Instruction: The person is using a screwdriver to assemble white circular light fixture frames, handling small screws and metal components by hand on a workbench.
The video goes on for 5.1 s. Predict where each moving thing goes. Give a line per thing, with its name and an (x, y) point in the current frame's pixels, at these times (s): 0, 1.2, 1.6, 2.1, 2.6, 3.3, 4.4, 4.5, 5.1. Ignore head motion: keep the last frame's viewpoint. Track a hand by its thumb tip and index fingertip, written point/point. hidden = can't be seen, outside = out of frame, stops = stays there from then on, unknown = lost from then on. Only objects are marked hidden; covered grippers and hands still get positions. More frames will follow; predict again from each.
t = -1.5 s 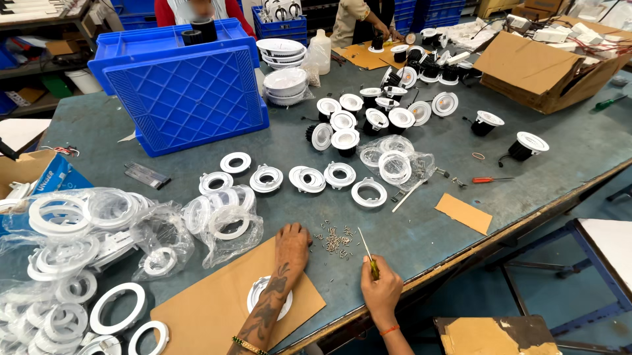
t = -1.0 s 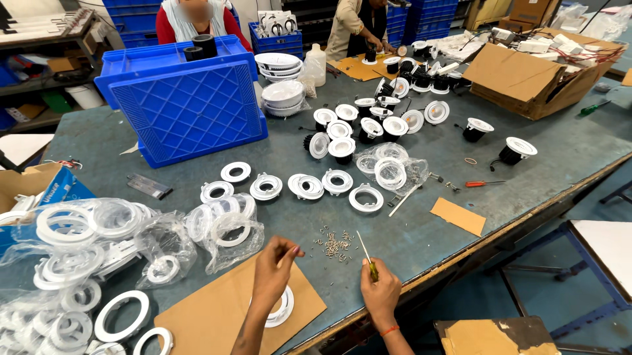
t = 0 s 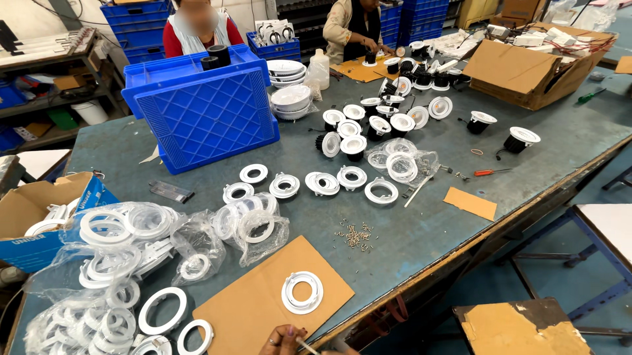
yellow-handled screwdriver: (312, 350) (326, 348) (327, 350) (333, 354) outside (370, 344) stops
small metal screw: hidden (299, 333) (299, 336) (305, 341) (315, 338) (349, 303) stops
left hand: (291, 325)/(298, 329) (290, 329)/(299, 338) (292, 328)/(302, 340) (303, 334)/(302, 342) (314, 330)/(313, 336) (301, 325)/(299, 326) stops
right hand: outside/(320, 348) outside/(332, 345) outside/(331, 343) outside/(336, 349) outside (378, 349)/(365, 336) (377, 352)/(363, 341) stops

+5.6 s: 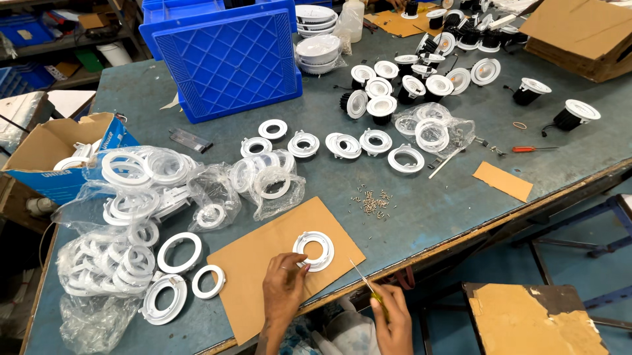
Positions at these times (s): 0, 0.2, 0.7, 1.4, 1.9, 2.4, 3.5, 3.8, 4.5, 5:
yellow-handled screwdriver: (372, 290) (358, 290) (349, 286) (347, 286) (357, 294) (358, 295) (357, 287) (356, 285) (350, 285) (355, 290)
small metal screw: (352, 261) (337, 266) (325, 264) (325, 265) hidden hidden hidden hidden hidden hidden
left hand: (307, 266)/(303, 258) (314, 269)/(312, 257) (318, 269)/(316, 254) (321, 268)/(319, 255) (326, 275)/(330, 259) (327, 273)/(329, 267) (320, 266)/(317, 253) (322, 264)/(318, 255) (318, 262)/(316, 257) (310, 260)/(310, 259)
right hand: (374, 298)/(372, 282) (362, 300)/(358, 281) (356, 302)/(351, 282) (354, 300)/(349, 282) (361, 300)/(354, 285) (360, 301)/(355, 285) (358, 296)/(356, 279) (357, 293)/(354, 276) (353, 292)/(348, 276) (361, 300)/(358, 289)

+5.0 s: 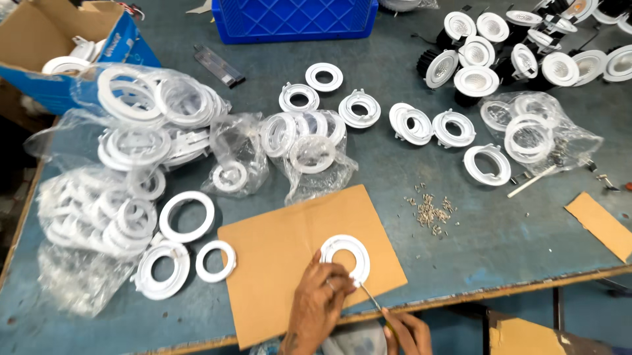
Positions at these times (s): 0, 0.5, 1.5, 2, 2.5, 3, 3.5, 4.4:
yellow-handled screwdriver: (383, 314) (386, 332) (392, 320) (393, 304) (377, 315) (380, 333) (383, 333) (378, 335)
white circular light fixture frame: (345, 261) (340, 260) (330, 263) (328, 261) (326, 260) (338, 279) stops
left hand: (349, 287)/(349, 286) (350, 285)/(349, 283) (342, 278)/(340, 272) unknown
right hand: (388, 327)/(388, 315) (391, 327)/(393, 322) (388, 321)/(395, 313) (392, 316)/(396, 308) (381, 330)/(381, 323) (382, 342)/(384, 333) (382, 335)/(387, 327) (377, 339)/(380, 330)

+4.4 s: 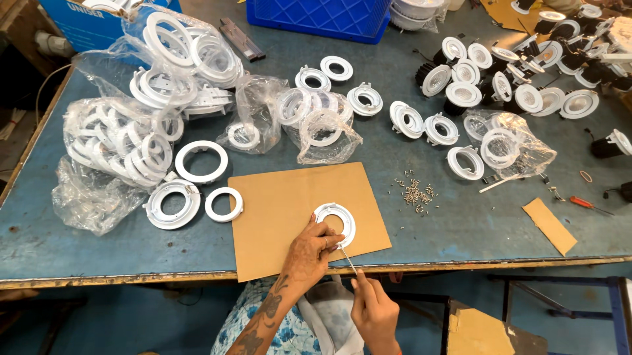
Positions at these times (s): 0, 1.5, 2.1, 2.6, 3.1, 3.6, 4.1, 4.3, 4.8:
right hand: (357, 281)/(360, 273) (355, 283)/(358, 279) (358, 282)/(363, 277) (356, 284)/(363, 282) (368, 274)/(359, 273) (356, 284)/(359, 270) (354, 284)/(353, 264) (361, 281)/(352, 264) (354, 286)/(350, 263)

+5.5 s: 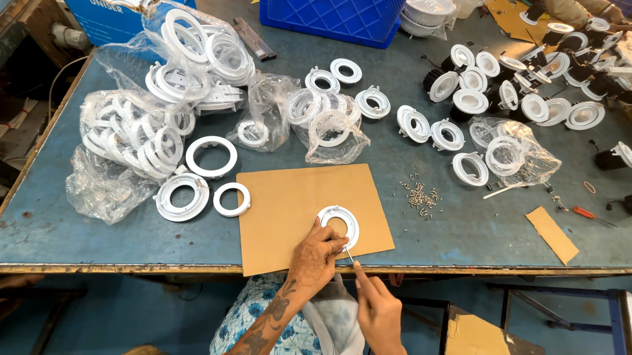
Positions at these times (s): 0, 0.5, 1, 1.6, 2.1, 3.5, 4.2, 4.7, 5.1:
yellow-handled screwdriver: (359, 274) (359, 277) (360, 287) (360, 289) (361, 282) (359, 281) (362, 295) (386, 307) (388, 302)
left hand: (334, 249)/(349, 240) (335, 249)/(349, 241) (335, 248)/(350, 241) (334, 250)/(349, 242) (335, 249)/(349, 241) (336, 249)/(349, 241) (332, 253)/(347, 244) (341, 248)/(341, 202) (345, 242)/(346, 218)
right hand: (360, 284)/(362, 262) (354, 290)/(356, 266) (362, 284)/(362, 263) (362, 283)/(357, 265) (360, 284)/(358, 270) (357, 285)/(360, 283) (362, 298)/(356, 307) (382, 310)/(375, 312) (384, 306)/(380, 294)

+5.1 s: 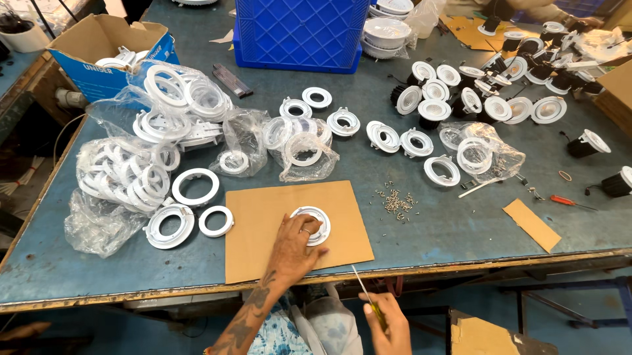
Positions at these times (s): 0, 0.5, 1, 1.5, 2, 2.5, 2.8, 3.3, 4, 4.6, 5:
yellow-handled screwdriver: (371, 303) (339, 281) (339, 279) (338, 279) (338, 288) (339, 290) (340, 291) (339, 293) (340, 288) (340, 297) (341, 297)
white circular light fixture frame: (309, 226) (311, 236) (311, 236) (310, 237) (308, 235) (310, 237) (309, 238) (309, 238) (310, 238) (313, 241) (313, 243)
left hand: (321, 248)/(319, 225) (316, 257)/(319, 245) (315, 258)/(318, 246) (313, 255)/(317, 248) (311, 255)/(316, 248) (310, 259)/(315, 247) (311, 258)/(315, 249) (311, 257)/(316, 250) (312, 257)/(316, 250) (315, 262)/(318, 252) (315, 262)/(319, 255)
right hand: (368, 306)/(364, 296) (343, 300)/(339, 275) (341, 296)/(337, 271) (344, 296)/(338, 270) (345, 282)/(333, 288) (340, 286)/(337, 290) (335, 290)/(347, 285) (346, 288)/(334, 294) (339, 290)/(341, 291) (344, 290)/(332, 297) (344, 289)/(336, 293)

